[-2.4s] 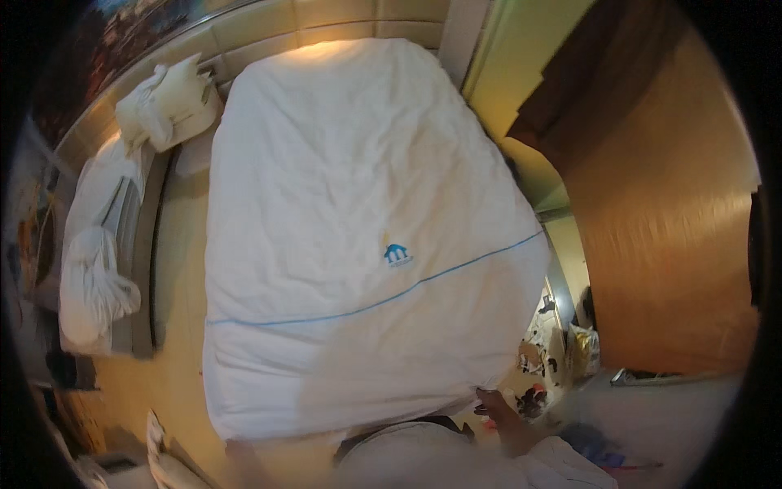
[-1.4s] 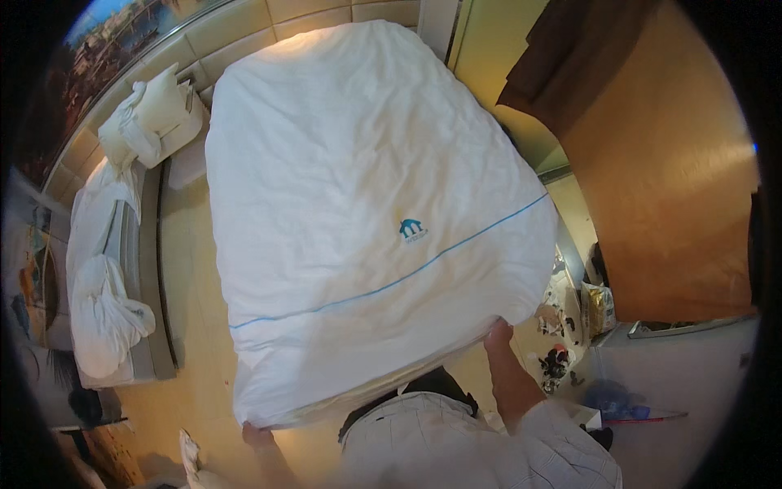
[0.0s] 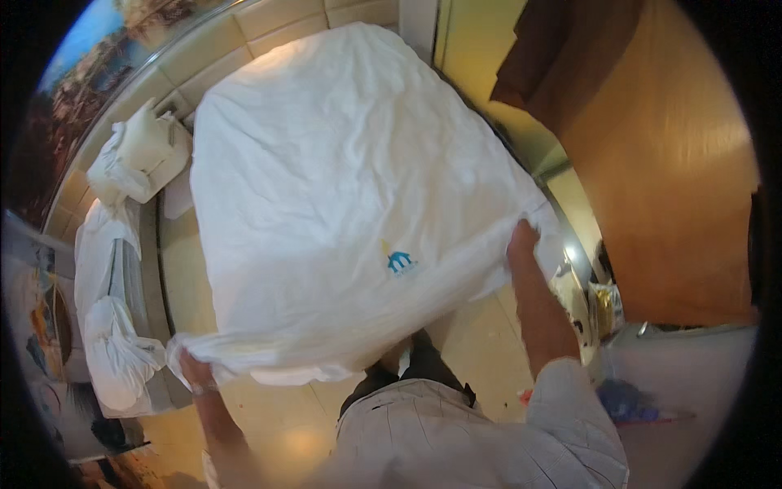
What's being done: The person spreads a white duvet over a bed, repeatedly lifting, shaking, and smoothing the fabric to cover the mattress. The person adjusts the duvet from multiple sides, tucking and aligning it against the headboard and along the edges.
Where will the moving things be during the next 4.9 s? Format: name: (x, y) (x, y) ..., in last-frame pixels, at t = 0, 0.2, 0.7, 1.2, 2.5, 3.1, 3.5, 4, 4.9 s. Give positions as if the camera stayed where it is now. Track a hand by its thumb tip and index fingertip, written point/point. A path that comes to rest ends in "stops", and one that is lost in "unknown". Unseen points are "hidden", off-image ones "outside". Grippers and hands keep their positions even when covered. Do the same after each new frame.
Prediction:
white duvet with blue stripe and logo: (360, 214) (329, 164) (326, 181) (337, 191) (402, 133) (447, 150) (451, 154) (351, 185) (243, 256)
left hand: (198, 343)/(195, 338) (106, 290)/(97, 282) (221, 366)/(223, 359) (277, 386)/(273, 395) (430, 254)/(428, 240) (440, 308)/(442, 298) (452, 337)/(443, 327) (459, 383)/(453, 377) outside
right hand: (531, 227)/(530, 227) (551, 91)/(557, 94) (498, 251)/(498, 245) (496, 262)/(493, 264) (516, 130)/(522, 118) (543, 256)/(535, 258) (539, 283)/(543, 281) (522, 260)/(528, 244) (282, 393)/(255, 383)

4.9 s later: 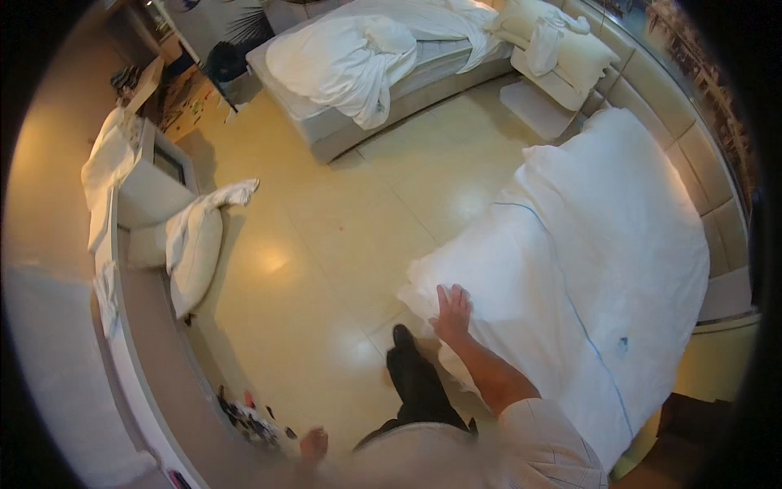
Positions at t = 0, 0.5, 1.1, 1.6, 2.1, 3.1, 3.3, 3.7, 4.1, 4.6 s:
white duvet with blue stripe and logo: (599, 269) (591, 246) (599, 235) (599, 285) (599, 285) (599, 285) (661, 197) (663, 195) (664, 196) (668, 202)
left hand: (325, 435)/(322, 430) (294, 388)/(295, 391) (254, 240)/(254, 246) (358, 147)/(355, 153) (464, 91)/(459, 93) (624, 123)/(622, 125) (628, 130)/(629, 128) (630, 135)/(632, 136) (630, 132)/(631, 132) (637, 140)/(632, 137)
right hand: (435, 319)/(443, 288) (441, 278)/(452, 273) (406, 310)/(411, 316) (499, 217)/(498, 218) (480, 225)/(482, 227) (596, 183)/(593, 184) (586, 163)/(582, 164) (607, 160)/(601, 166) (609, 165)/(605, 172) (647, 150)/(645, 157)

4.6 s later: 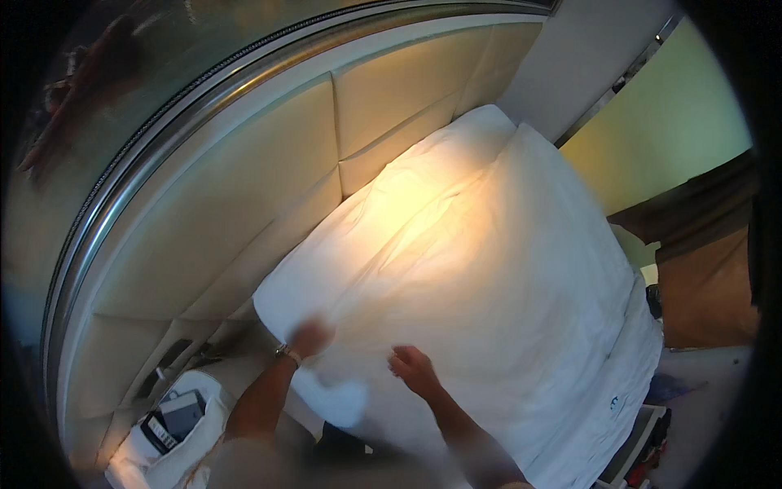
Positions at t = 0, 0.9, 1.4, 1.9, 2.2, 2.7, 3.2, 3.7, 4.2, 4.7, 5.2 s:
white duvet with blue stripe and logo: (495, 318) (491, 295) (473, 289) (468, 289) (480, 286) (454, 267) (448, 272) (459, 288) (524, 319) (557, 375) (553, 396)
left hand: (331, 331)/(320, 333) (338, 291)/(330, 302) (326, 275)/(323, 282) (338, 343)/(330, 317) (323, 367)/(320, 346) (248, 325)/(248, 331) (236, 337)/(234, 338) (238, 338)/(233, 345) (321, 348)/(322, 330) (398, 424)/(408, 409) (384, 437)/(396, 422)
right hand: (391, 358)/(395, 351) (365, 265)/(377, 267) (347, 247)/(359, 247) (358, 328)/(362, 316) (345, 313)/(360, 308) (290, 248)/(306, 246) (290, 252)/(302, 252) (316, 276)/(321, 257) (388, 364)/(400, 347) (473, 451)/(485, 445) outside

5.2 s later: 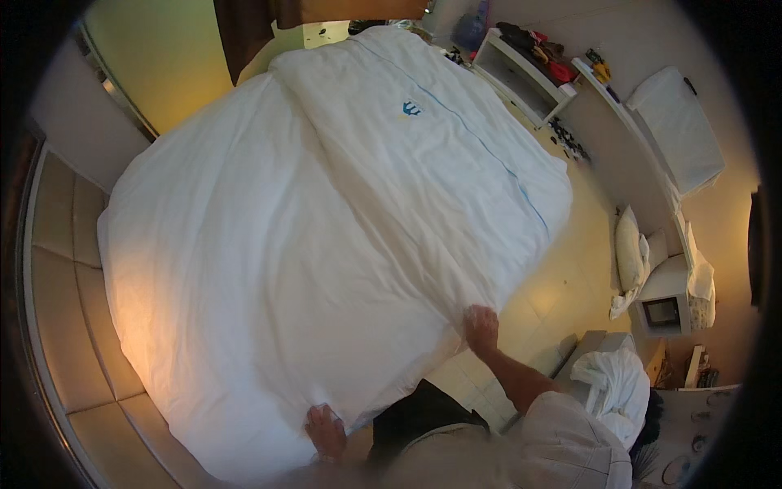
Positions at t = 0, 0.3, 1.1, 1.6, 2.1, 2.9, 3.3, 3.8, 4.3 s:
white duvet with blue stripe and logo: (324, 238) (334, 230) (420, 188) (461, 167) (449, 137) (456, 137) (460, 139) (476, 138) (483, 136)
left hand: (339, 424)/(323, 409) (340, 427)/(325, 412) (474, 348)/(463, 342) (527, 258)/(521, 255) (540, 228)/(533, 224) (549, 183)/(545, 189) (552, 173)/(548, 180) (545, 183)/(540, 193) (549, 173)/(548, 188)
right hand: (464, 319)/(471, 306) (434, 319)/(440, 297) (539, 290)/(540, 280) (574, 209)/(573, 201) (546, 187)/(537, 181) (577, 196)/(562, 190) (557, 198)/(546, 196) (581, 207)/(578, 216) (577, 201)/(569, 198)

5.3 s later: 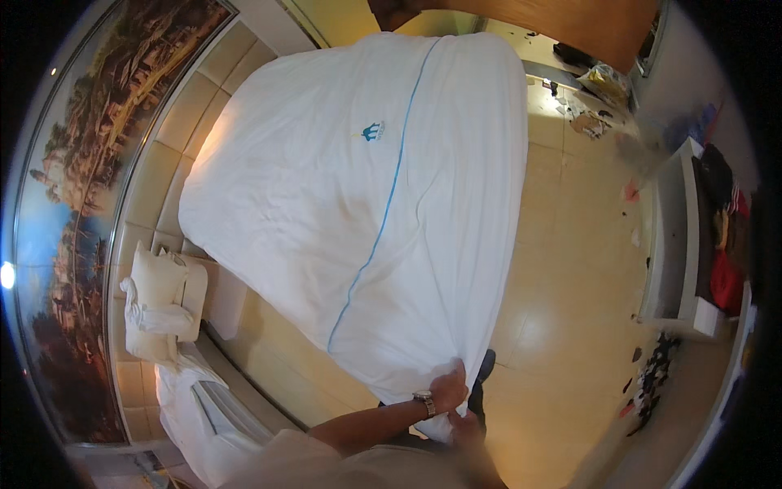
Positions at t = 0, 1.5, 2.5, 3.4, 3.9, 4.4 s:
white duvet with blue stripe and logo: (360, 196) (412, 154) (384, 98) (401, 56) (417, 54) (388, 50)
left hand: (461, 386)/(453, 362) (386, 405)/(383, 402) (500, 211)/(491, 196) (540, 112)/(518, 108) (500, 103)/(493, 105) (519, 90)/(508, 97)
right hand: (449, 410)/(448, 413) (475, 263)/(477, 268) (506, 191)/(496, 202) (529, 149)/(526, 146) (512, 108)/(505, 121) (520, 64)/(513, 69)

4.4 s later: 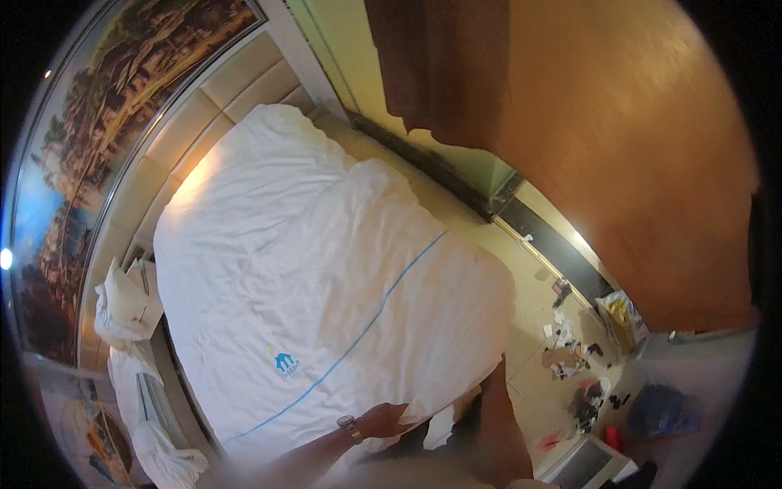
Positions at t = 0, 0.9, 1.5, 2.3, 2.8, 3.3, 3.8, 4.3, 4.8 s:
white duvet with blue stripe and logo: (312, 281) (317, 302) (302, 305) (305, 283) (305, 283) (281, 263) (282, 297) stops
left hand: (413, 425)/(411, 408) (432, 461)/(440, 446) (466, 439)/(472, 425) (483, 387)/(478, 384) (468, 316)/(470, 330) (437, 309)/(418, 316) (437, 306)/(432, 309) (382, 213)/(373, 227) (315, 166)/(309, 175)
right hand: (492, 342)/(485, 334) (508, 382)/(502, 376) (548, 375)/(553, 365) (576, 277)/(574, 276) (515, 241)/(515, 243) (480, 221)/(483, 222) (409, 201)/(413, 204) (346, 138)/(349, 141) (317, 114)/(320, 118)

